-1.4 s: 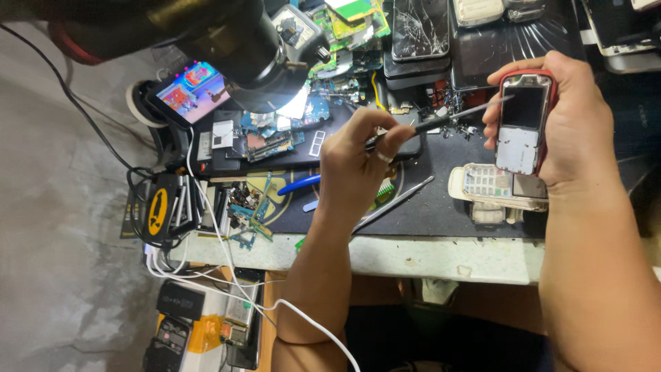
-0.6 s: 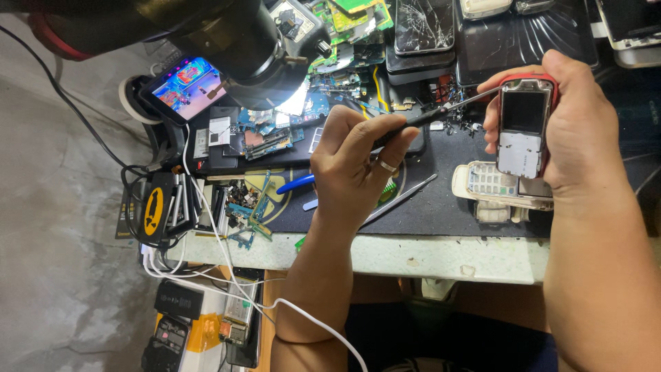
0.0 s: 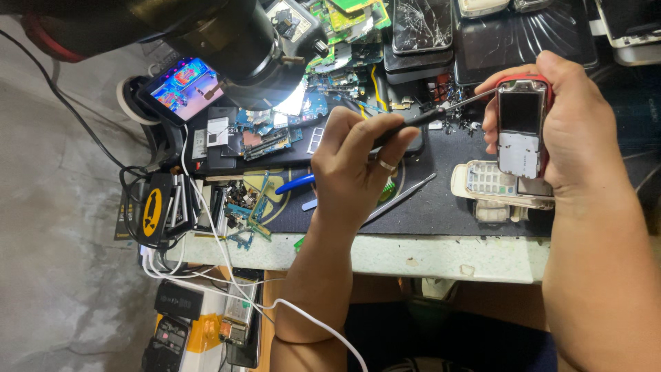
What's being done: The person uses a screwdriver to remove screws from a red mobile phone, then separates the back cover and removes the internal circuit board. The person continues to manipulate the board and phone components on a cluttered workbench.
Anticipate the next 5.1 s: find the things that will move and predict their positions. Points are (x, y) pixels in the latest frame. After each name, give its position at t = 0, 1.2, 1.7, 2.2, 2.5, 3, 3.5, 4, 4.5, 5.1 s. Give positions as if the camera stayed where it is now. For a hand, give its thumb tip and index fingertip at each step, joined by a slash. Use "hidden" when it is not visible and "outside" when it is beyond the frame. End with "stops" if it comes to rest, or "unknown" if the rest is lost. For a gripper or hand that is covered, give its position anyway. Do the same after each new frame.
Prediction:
black-handled screwdriver: (421, 120) (426, 119) (436, 120) (422, 124) (420, 114) (417, 115) (427, 114) (422, 115) (414, 114) (419, 115)
left hand: (414, 133)/(396, 116) (405, 121)/(401, 122) (417, 138)/(418, 135) (391, 126)/(388, 116) (400, 128)/(395, 100) (399, 120)/(390, 94) (401, 133)/(400, 110) (397, 124)/(389, 111) (385, 116)/(370, 110) (390, 122)/(379, 113)
right hand: (549, 55)/(485, 90) (546, 63)/(495, 92) (571, 52)/(509, 93) (537, 68)/(490, 97) (547, 61)/(496, 92) (541, 63)/(493, 94) (546, 62)/(496, 92) (550, 60)/(498, 93) stops

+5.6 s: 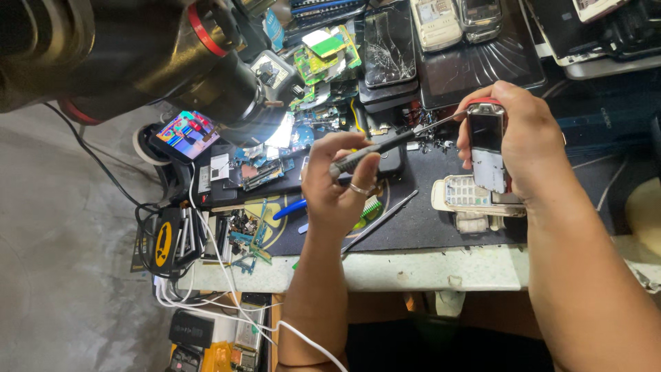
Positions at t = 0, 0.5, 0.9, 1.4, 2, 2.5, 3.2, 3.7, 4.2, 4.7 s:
red mobile phone: (486, 146) (480, 149) (450, 169) (438, 176) (435, 178) (440, 174) (438, 178) (439, 178) (508, 130) (462, 157)
black-handled screwdriver: (393, 143) (383, 120) (420, 152) (413, 146) (428, 146) (406, 145) (425, 139) (412, 151) (444, 148) (432, 147)
white keypad circuit board: (489, 170) (482, 176) (456, 192) (444, 197) (440, 199) (449, 195) (444, 199) (445, 199) (498, 154) (465, 181)
left hand: (373, 155)/(355, 141) (362, 154)/(353, 124) (418, 162)/(409, 145) (410, 157)/(401, 146) (415, 162)/(401, 145) (411, 157)/(398, 143) (418, 158)/(404, 148) (407, 165)/(402, 148) (438, 169)/(427, 160) (435, 167)/(421, 150)
right hand: (502, 84)/(462, 112) (493, 87)/(451, 120) (449, 113)/(419, 141) (436, 130)/(409, 147) (430, 135)/(408, 142) (442, 120)/(415, 135) (436, 127)/(410, 138) (440, 121)/(413, 135) (551, 80)/(500, 105) (476, 89)/(435, 122)

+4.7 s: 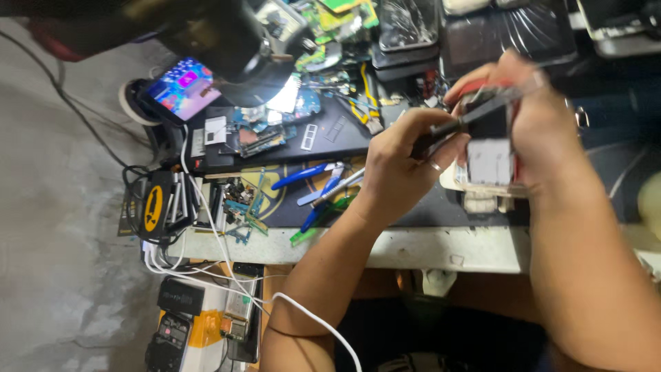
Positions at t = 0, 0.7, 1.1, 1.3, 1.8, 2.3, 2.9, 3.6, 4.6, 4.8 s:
red mobile phone: (490, 134) (467, 160) (518, 117) (531, 110) (529, 112) (520, 109) (537, 117) (530, 110) (534, 121) (538, 120)
black-handled screwdriver: (460, 122) (447, 127) (433, 110) (416, 121) (414, 123) (429, 131) (419, 125) (413, 116) (418, 123) (420, 123)
white keypad circuit board: (490, 161) (473, 183) (511, 147) (522, 140) (520, 142) (504, 137) (531, 148) (517, 140) (532, 152) (539, 152)
left hand: (460, 144)/(447, 124) (445, 138)/(437, 124) (428, 130)/(419, 111) (413, 133)/(406, 111) (410, 130)/(402, 112) (419, 135)/(422, 125) (415, 131)/(408, 120) (409, 125)/(403, 110) (414, 131)/(406, 118) (415, 131)/(408, 117)
right hand: (516, 58)/(463, 95) (462, 91)/(437, 123) (558, 36)/(497, 78) (585, 27)/(517, 71) (580, 37)/(512, 75) (589, 42)/(515, 73) (579, 40)/(518, 81) (596, 34)/(521, 74) (572, 39)/(522, 92) (569, 34)/(523, 88)

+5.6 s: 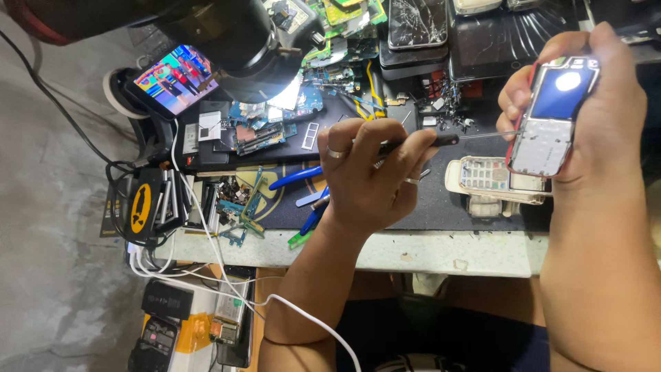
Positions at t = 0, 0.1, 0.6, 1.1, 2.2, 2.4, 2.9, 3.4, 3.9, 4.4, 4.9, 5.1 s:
red mobile phone: (552, 117) (551, 116) (550, 117) (537, 120) (552, 116) (561, 118) (561, 106) (563, 107) (550, 114) (565, 103) (600, 91) (606, 91)
black-handled screwdriver: (439, 141) (437, 141) (437, 142) (449, 153) (441, 132) (446, 134) (442, 150) (439, 153) (455, 150) (456, 143) (450, 132) (469, 148)
white keypad circuit board: (541, 146) (540, 145) (539, 146) (526, 147) (550, 146) (561, 150) (552, 135) (549, 136) (543, 144) (547, 133) (563, 110) (571, 110)
left hand: (431, 148)/(428, 134) (428, 149)/(430, 135) (424, 148)/(428, 136) (435, 164)/(446, 149) (436, 139)/(432, 124) (440, 143)/(437, 126) (435, 157)/(433, 144) (419, 159)/(443, 149) (452, 157)/(448, 141) (449, 151)/(446, 137) (442, 139)/(432, 128) (464, 154)/(453, 143)
right hand: (604, 36)/(553, 78) (607, 35)/(555, 78) (608, 37)/(555, 78) (594, 46)/(534, 89) (588, 40)/(553, 80) (594, 40)/(567, 84) (619, 34)/(571, 70) (628, 33)/(569, 78) (598, 40)/(554, 78) (631, 34)/(572, 68) outside/(635, 52) outside/(642, 58)

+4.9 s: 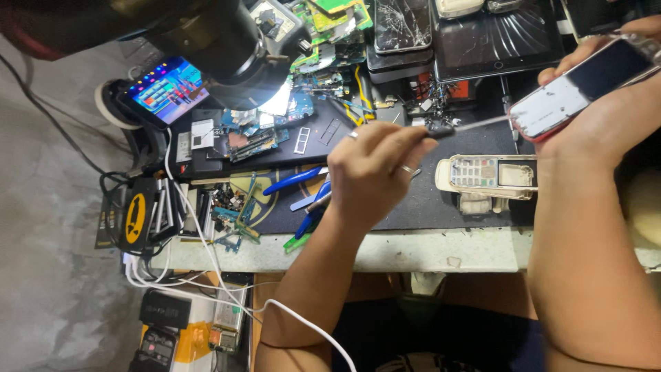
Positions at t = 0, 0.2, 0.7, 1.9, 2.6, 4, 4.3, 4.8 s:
red mobile phone: (581, 89) (588, 88) (597, 92) (591, 91) (555, 103) (479, 148) (474, 137) (463, 163)
black-handled screwdriver: (436, 133) (455, 148) (462, 155) (460, 151) (478, 159) (389, 144) (388, 142) (395, 153)
white keypad circuit board: (547, 107) (555, 107) (565, 106) (557, 104) (518, 115) hidden hidden (497, 248)
left hand: (429, 140)/(419, 130) (451, 154)/(440, 144) (458, 164)/(445, 158) (452, 162)/(463, 143) (463, 173)/(474, 154) (412, 157)/(389, 133) (410, 147)/(388, 134) (429, 156)/(406, 148)
right hand: outside/(612, 50) outside/(620, 55) outside/(627, 59) (660, 63)/(606, 77) outside/(595, 72) (470, 115)/(452, 138) (457, 113)/(455, 137) (441, 134)/(428, 149)

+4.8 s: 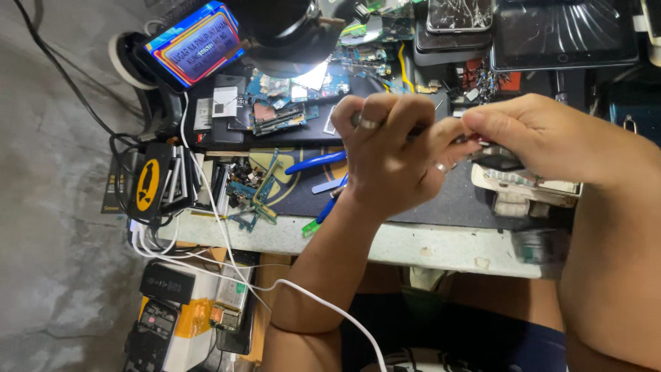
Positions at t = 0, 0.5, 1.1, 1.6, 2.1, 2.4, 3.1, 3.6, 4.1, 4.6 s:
red mobile phone: (498, 153) (505, 127) (583, 92) (645, 63) (643, 61) outside (660, 54) (652, 55) (634, 64) (645, 29)
black-handled screwdriver: (439, 133) (441, 140) (492, 208) (526, 283) (536, 153) (528, 86) (546, 121) (541, 89) (544, 106) (544, 88)
white keypad circuit board: (539, 248) (539, 248) (539, 248) (566, 251) (554, 151) (543, 147) stops
left hand: (477, 139)/(453, 129) (478, 125)/(456, 118) (531, 234)/(509, 173) (545, 263)/(535, 253) (546, 166)/(529, 129) (525, 109)/(518, 84) (507, 135)/(533, 120) (508, 120)/(525, 94) (518, 130)/(528, 106) (514, 118)/(526, 92)
right hand: (480, 119)/(459, 135) (492, 89)/(473, 117) unknown

